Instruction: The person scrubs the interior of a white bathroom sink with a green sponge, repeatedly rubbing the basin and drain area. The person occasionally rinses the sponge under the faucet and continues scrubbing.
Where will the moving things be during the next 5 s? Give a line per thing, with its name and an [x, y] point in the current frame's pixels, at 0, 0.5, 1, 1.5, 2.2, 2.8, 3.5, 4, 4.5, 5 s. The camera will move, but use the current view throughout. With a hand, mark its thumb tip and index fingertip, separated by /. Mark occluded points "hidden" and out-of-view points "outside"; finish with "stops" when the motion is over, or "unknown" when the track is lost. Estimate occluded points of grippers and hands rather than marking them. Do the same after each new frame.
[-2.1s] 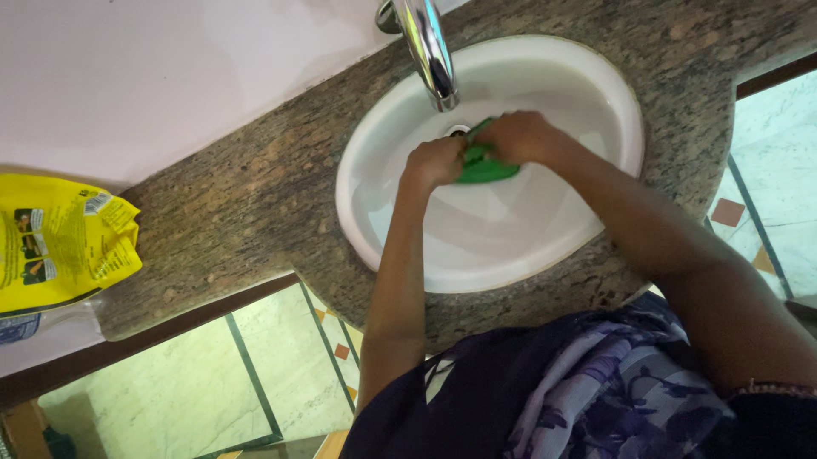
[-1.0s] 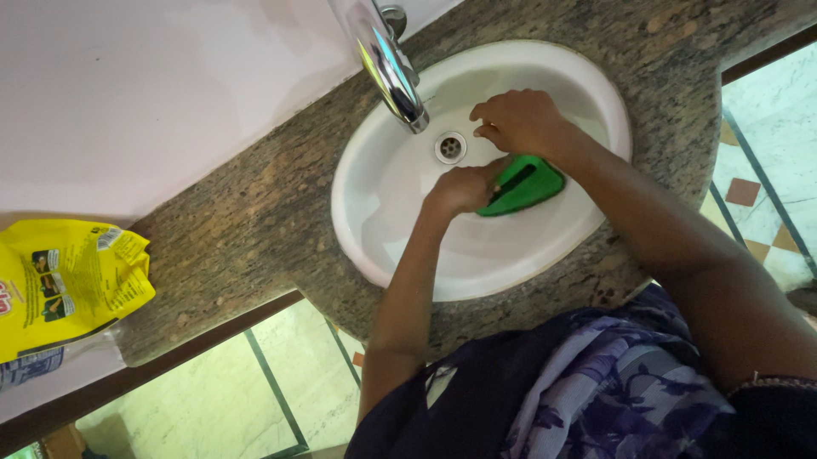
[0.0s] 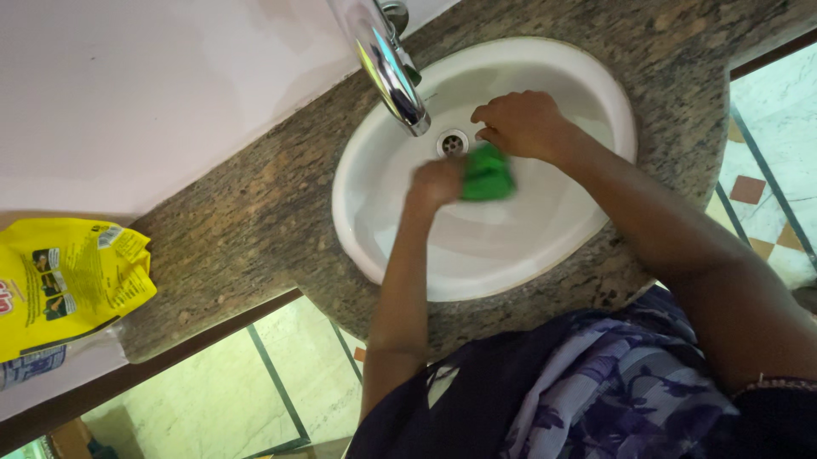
green scrub sponge with handle: [484, 175] [450, 155] [446, 146] [469, 158] [479, 172] [467, 165] [462, 164] [475, 187] [488, 170] [467, 172]
left hand: [458, 174]/[464, 159] [438, 165]/[440, 152] [438, 160]/[441, 146] [456, 173]/[460, 150] [454, 179]/[457, 160] [448, 180]/[449, 166] [438, 176]/[450, 149] [453, 185]/[468, 157] [455, 168]/[470, 149] [442, 141]/[443, 128]
right hand: [482, 136]/[477, 122] [484, 138]/[477, 121] [485, 140]/[479, 123] [484, 142]/[478, 125] [486, 143]/[479, 127] [487, 144]/[482, 126] [490, 143]/[486, 126] [489, 146]/[487, 127] [487, 158]/[473, 134] [476, 175]/[455, 149]

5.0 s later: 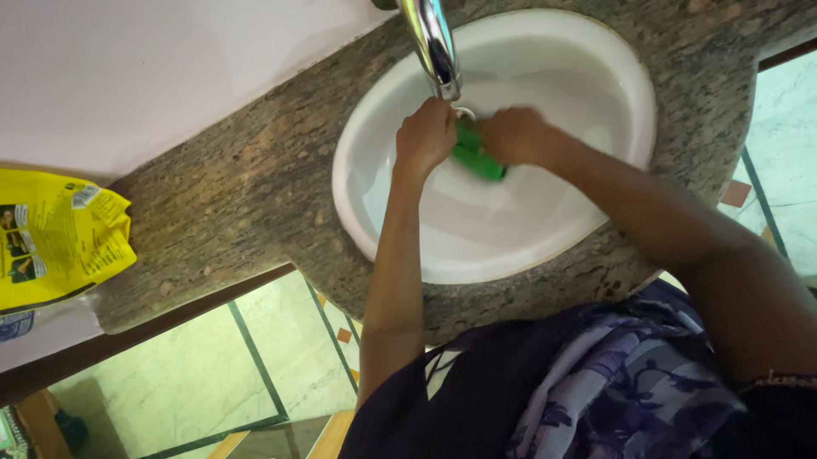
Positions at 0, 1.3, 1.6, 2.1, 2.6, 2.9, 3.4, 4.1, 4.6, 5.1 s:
green scrub sponge with handle: [476, 150] [467, 146] [437, 204] [417, 202] [412, 151] [411, 153] [415, 152] [426, 132] [466, 153] [474, 184]
left hand: [453, 116]/[454, 103] [465, 118]/[453, 111] [462, 120]/[461, 105] [469, 112]/[462, 94] [468, 103]/[463, 91] [471, 106]/[464, 92] [475, 107]/[467, 91] [478, 103]/[469, 88] [475, 103]/[457, 95] [471, 106]/[464, 90]
right hand: [486, 155]/[464, 126] [477, 163]/[471, 148] [441, 190]/[442, 185] [450, 170]/[446, 168] [454, 161]/[457, 159] [453, 156]/[449, 149] [453, 148]/[457, 122] [453, 143]/[456, 121] [475, 142]/[486, 127] [481, 180]/[476, 167]

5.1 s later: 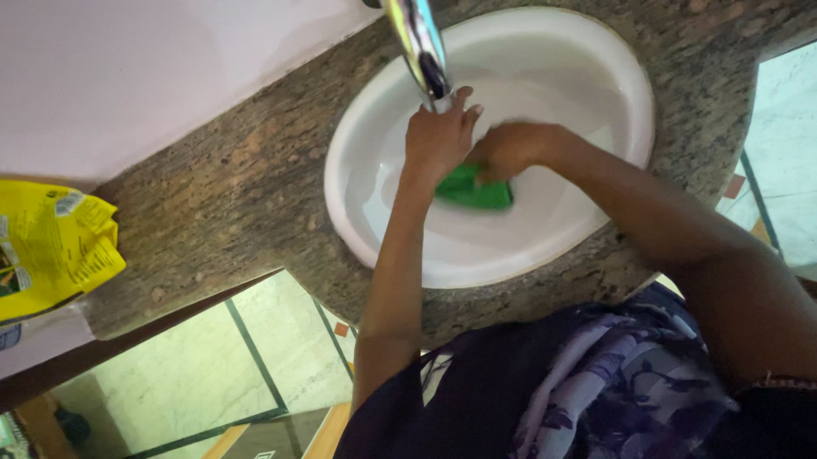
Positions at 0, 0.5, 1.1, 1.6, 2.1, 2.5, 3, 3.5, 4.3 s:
green scrub sponge with handle: [475, 186] [489, 200] [451, 135] [471, 140] [549, 192] [525, 171] [560, 194] [519, 181] [550, 213]
left hand: [476, 107]/[468, 90] [482, 133]/[478, 125] [441, 147]/[434, 144] [465, 154]/[458, 144] [526, 183]/[528, 166] [523, 183]/[516, 148] [524, 190]/[547, 149] [496, 172]/[510, 161] [526, 207]/[541, 193]
right hand: [483, 182]/[477, 168] [499, 191]/[489, 174] [502, 113]/[495, 99] [497, 105]/[492, 94] [495, 104]/[491, 94] [492, 104]/[488, 96] [491, 107]/[485, 101] [492, 112]/[484, 104] [487, 120]/[481, 112]

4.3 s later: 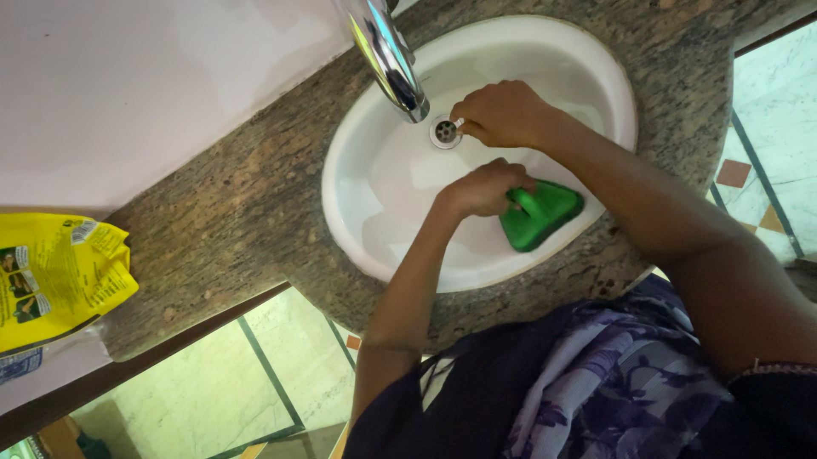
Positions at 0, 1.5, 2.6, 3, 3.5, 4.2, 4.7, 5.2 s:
green scrub sponge with handle: [537, 212] [480, 119] [452, 200] [464, 199] [445, 220] [457, 133] [465, 117] [468, 98]
left hand: [513, 208]/[528, 193] [441, 106]/[435, 98] [415, 88]/[414, 79] [442, 96]/[439, 85] [460, 112]/[449, 101] [435, 108]/[437, 97] [430, 114]/[424, 106] [478, 124]/[453, 94]
right hand: [465, 128]/[459, 121] [481, 146]/[474, 140] [454, 193]/[436, 186] [459, 197]/[452, 186] [449, 214]/[428, 199] [463, 156]/[447, 137] [468, 143]/[459, 125] [458, 138]/[458, 122]

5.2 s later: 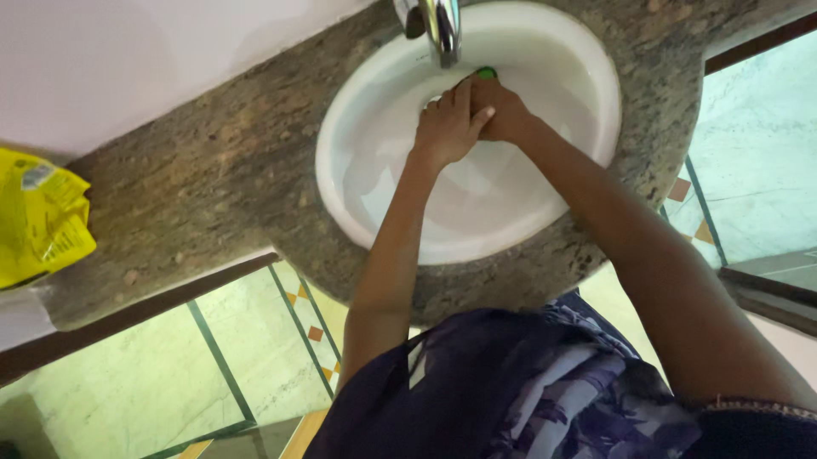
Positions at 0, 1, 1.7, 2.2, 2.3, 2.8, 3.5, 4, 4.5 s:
green scrub sponge with handle: [477, 87] [499, 176] [480, 197] [478, 199] [518, 201] [535, 227] [464, 220] [436, 204] [460, 216]
left hand: [488, 112]/[464, 80] [497, 170]/[485, 140] [482, 198]/[483, 162] [475, 189]/[476, 160] [501, 192]/[495, 171] [528, 210]/[520, 192] [464, 238]/[481, 216] [444, 210]/[433, 219] [465, 210]/[444, 224]
right hand: [464, 126]/[465, 111] [521, 112]/[521, 109] [522, 122]/[521, 121] [517, 123]/[517, 121] [517, 124]/[518, 121] [515, 125]/[515, 123] [515, 128]/[514, 126] [511, 126]/[510, 125] [508, 126]/[508, 124]

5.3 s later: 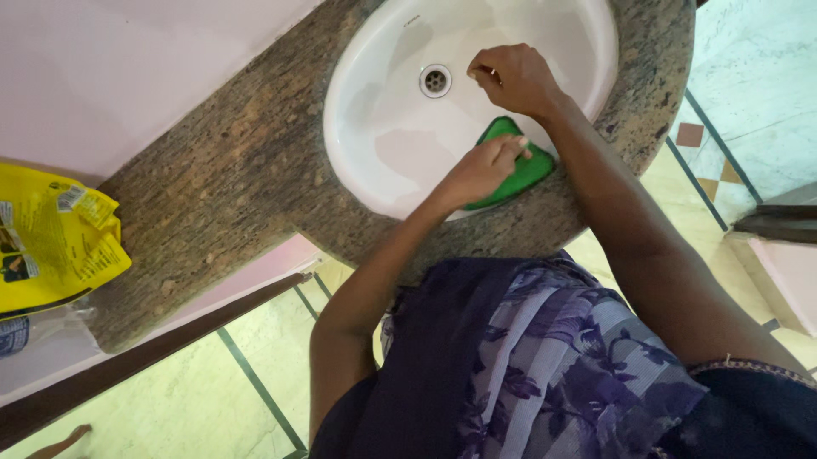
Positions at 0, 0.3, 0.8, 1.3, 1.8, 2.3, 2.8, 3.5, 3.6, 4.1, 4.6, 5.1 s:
green scrub sponge with handle: [509, 163] [481, 176] [504, 164] [526, 134] [561, 73] [524, 28] [519, 5] outside outside outside [375, 24] [345, 156]
left hand: [521, 141]/[523, 158] [492, 167]/[498, 174] [518, 160]/[513, 169] [531, 117]/[537, 126] [543, 51]/[559, 47] [498, 24]/[510, 8] [513, 10]/outside [565, 64]/[563, 60] [564, 67]/[562, 64] [563, 70]/[560, 66] [560, 78]/[554, 69] [548, 74]/[544, 56]
right hand: [476, 72]/[475, 70] [480, 60]/[480, 63] [482, 59]/[475, 58] [595, 129]/[586, 127] [586, 190]/[571, 181] [581, 196]/[569, 189] [554, 44]/outside outside outside outside outside [381, 110]/[364, 107]

